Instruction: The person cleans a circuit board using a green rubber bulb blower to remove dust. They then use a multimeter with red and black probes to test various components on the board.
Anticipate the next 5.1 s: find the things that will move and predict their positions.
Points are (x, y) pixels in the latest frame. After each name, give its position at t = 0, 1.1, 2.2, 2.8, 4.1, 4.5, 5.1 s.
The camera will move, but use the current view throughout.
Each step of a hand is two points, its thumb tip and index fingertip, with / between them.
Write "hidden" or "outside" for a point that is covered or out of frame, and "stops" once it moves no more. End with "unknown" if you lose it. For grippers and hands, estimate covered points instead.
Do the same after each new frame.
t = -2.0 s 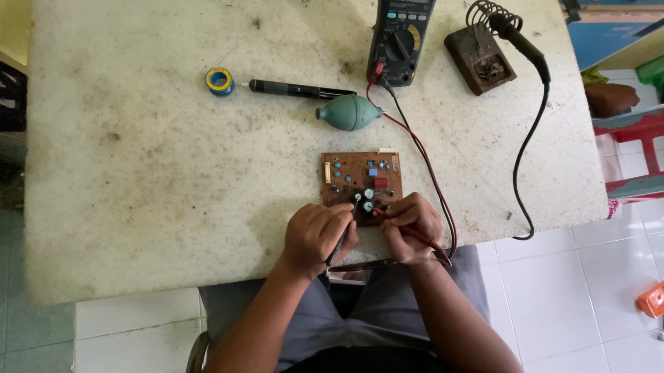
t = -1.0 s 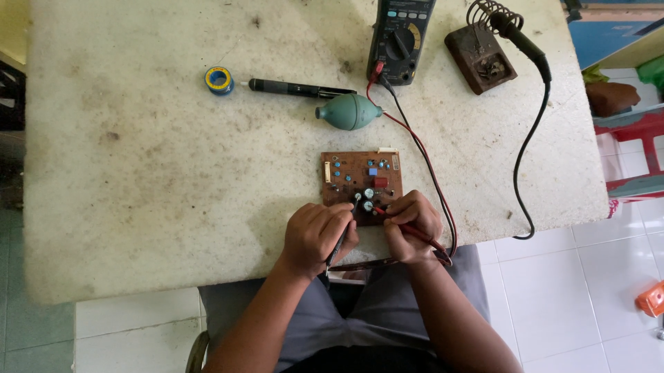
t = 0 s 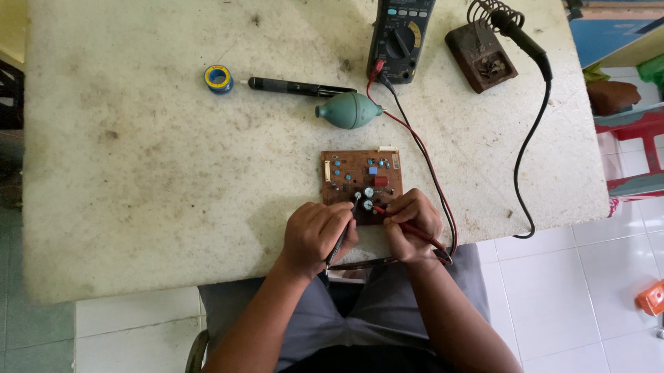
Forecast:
left hand: (355, 219)/(352, 217) (354, 219)/(351, 217) (361, 232)/(356, 231) stops

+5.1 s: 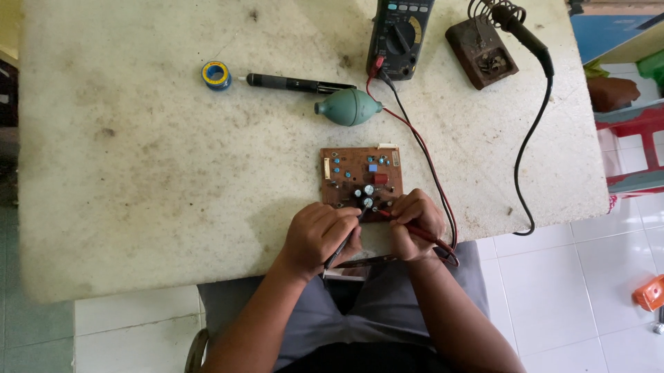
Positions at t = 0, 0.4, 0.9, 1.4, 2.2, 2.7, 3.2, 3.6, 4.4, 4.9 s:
black multimeter probe: (342, 245) (300, 205) (301, 158) (337, 182) (345, 188) stops
red multimeter probe: (409, 227) (410, 227) (423, 214) (432, 210) (429, 214) stops
left hand: (359, 225)/(356, 226) (316, 194)/(307, 190) (307, 145)/(305, 148) (361, 182)/(349, 181) (371, 189)/(357, 186) stops
right hand: (393, 218)/(401, 225) (393, 219)/(404, 226) (407, 201)/(419, 211) (410, 203)/(426, 206) (404, 209)/(417, 213) stops

